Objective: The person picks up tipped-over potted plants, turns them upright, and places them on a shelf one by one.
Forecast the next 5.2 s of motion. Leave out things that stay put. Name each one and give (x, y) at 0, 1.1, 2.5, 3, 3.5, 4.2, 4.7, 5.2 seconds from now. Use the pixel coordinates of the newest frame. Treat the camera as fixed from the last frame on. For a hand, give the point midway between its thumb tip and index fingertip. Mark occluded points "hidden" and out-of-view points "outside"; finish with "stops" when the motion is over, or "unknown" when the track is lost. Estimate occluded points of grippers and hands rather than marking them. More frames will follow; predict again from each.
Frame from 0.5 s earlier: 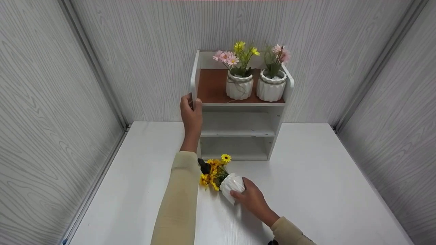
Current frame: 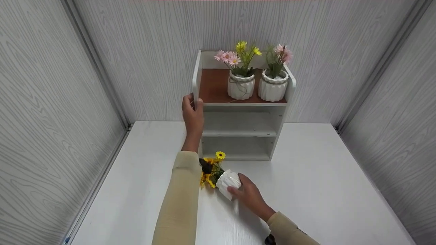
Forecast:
white pot of yellow sunflowers: (223, 180) (233, 182) (235, 185) (234, 185) (234, 185) (234, 184) (234, 182) (237, 167)
right hand: (228, 177) (240, 185) (237, 184) (235, 185) (236, 181) (233, 180) (234, 177) (236, 164)

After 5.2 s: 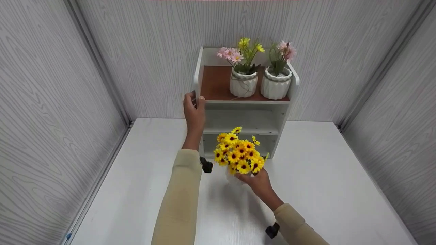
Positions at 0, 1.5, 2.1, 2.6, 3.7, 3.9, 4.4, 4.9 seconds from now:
white pot of yellow sunflowers: (238, 165) (227, 104) (219, 84) (217, 76) (214, 70) stops
right hand: (238, 162) (225, 105) (218, 85) (216, 77) (215, 71) stops

